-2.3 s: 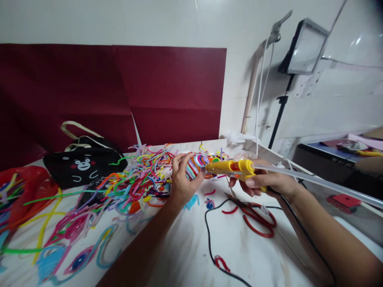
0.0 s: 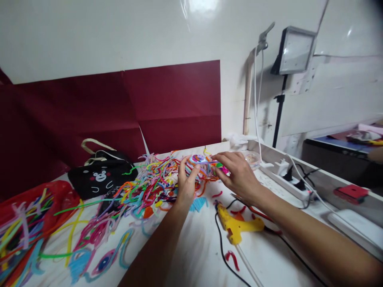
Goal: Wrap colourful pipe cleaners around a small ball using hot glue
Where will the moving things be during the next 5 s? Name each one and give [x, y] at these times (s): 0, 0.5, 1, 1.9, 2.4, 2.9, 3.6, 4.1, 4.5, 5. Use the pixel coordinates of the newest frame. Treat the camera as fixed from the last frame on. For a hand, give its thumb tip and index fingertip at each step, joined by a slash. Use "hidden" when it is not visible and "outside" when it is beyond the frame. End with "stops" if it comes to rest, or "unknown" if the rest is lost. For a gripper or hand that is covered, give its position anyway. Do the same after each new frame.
ball wrapped in colourful pipe cleaners: [197, 167] [200, 170] [204, 171] [205, 170] [206, 171] [206, 171] [206, 172] [208, 174] [207, 176] [206, 179]
left hand: [199, 164]/[190, 156] [202, 165]/[195, 159] [204, 167]/[196, 161] [205, 167]/[198, 160] [204, 167]/[198, 161] [205, 166]/[198, 161] [207, 166]/[199, 162] [207, 166]/[198, 162] [207, 167]/[201, 164] [207, 168]/[202, 166]
right hand: [213, 165]/[208, 161] [214, 171]/[205, 173] [220, 171]/[211, 175] [221, 168]/[213, 175] [220, 169]/[214, 176] [218, 168]/[214, 175] [221, 169]/[214, 176] [223, 169]/[214, 177] [223, 169]/[215, 177] [219, 171]/[211, 177]

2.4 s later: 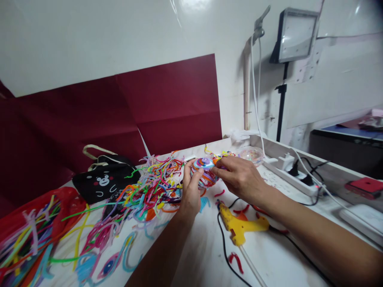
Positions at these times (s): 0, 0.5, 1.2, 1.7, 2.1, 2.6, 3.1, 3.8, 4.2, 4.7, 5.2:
ball wrapped in colourful pipe cleaners: [204, 171] [205, 171] [205, 172] [207, 174] [207, 176] [206, 179] [207, 172] stops
left hand: [202, 167]/[196, 161] [203, 166]/[197, 161] [205, 166]/[198, 162] [205, 166]/[197, 162] [206, 167]/[200, 163] [206, 168]/[202, 166] [206, 160]/[204, 159] [209, 161]/[207, 159] [210, 162]/[209, 159] [211, 163]/[209, 159] [215, 168]/[211, 162]
right hand: [218, 168]/[213, 176] [216, 168]/[212, 174] [219, 168]/[213, 176] [221, 168]/[214, 176] [222, 168]/[214, 176] [218, 170]/[211, 176] [217, 164]/[210, 168] [224, 166]/[214, 171] [226, 167]/[218, 174] [222, 169]/[217, 175] [218, 172]/[218, 176]

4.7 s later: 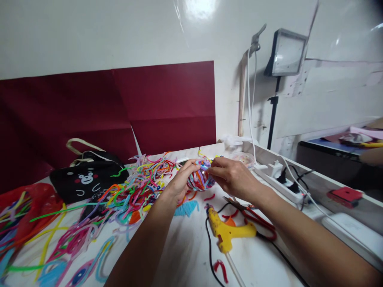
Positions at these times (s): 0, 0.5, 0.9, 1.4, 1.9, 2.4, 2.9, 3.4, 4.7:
ball wrapped in colourful pipe cleaners: [199, 176] [200, 177] [202, 180] [205, 183] [205, 184] [204, 180] [200, 172] [198, 166] [197, 167]
left hand: [203, 166]/[201, 162] [206, 171]/[203, 165] [208, 176]/[207, 169] [209, 182]/[212, 173] [209, 185]/[212, 174] [210, 182]/[206, 170] [207, 172]/[197, 160] [205, 168]/[193, 156] [205, 167]/[197, 157]
right hand: [213, 173]/[208, 179] [209, 176]/[209, 180] [210, 178]/[210, 184] [211, 187]/[212, 178] [209, 195]/[206, 170] [208, 194]/[200, 175] [205, 183]/[200, 165] [199, 180]/[200, 159] [199, 178]/[204, 166]

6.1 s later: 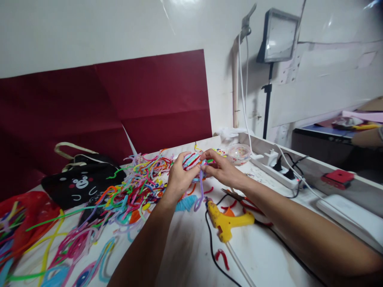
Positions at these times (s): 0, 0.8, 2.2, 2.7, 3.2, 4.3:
right hand: [197, 169]/[201, 162] [199, 168]/[204, 161] [205, 163]/[209, 156] [205, 162]/[209, 156] [206, 163]/[209, 157] [205, 162]/[207, 159]

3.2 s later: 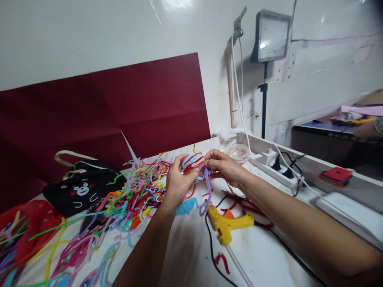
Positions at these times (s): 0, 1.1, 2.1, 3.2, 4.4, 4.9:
ball wrapped in colourful pipe cleaners: [194, 166] [195, 166] [207, 158] [212, 154] stops
left hand: [197, 169]/[189, 156] [197, 167]/[185, 157] [186, 160]/[186, 159] [205, 158]/[210, 157] stops
right hand: [203, 166]/[207, 159] [202, 166]/[204, 162] [214, 150]/[215, 150] [215, 147]/[220, 148] [214, 151]/[214, 151] [214, 150]/[216, 151]

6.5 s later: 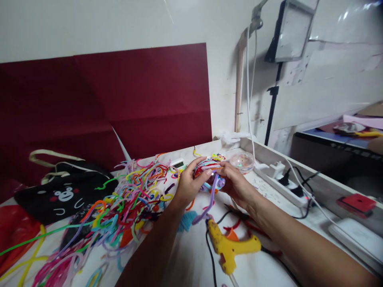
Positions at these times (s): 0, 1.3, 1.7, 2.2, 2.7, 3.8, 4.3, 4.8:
left hand: [211, 170]/[207, 160] [202, 165]/[204, 159] [198, 164]/[204, 162] [197, 163]/[203, 161] [194, 163]/[199, 157] [202, 168]/[204, 159] [203, 167]/[205, 158] [206, 179]/[205, 155]

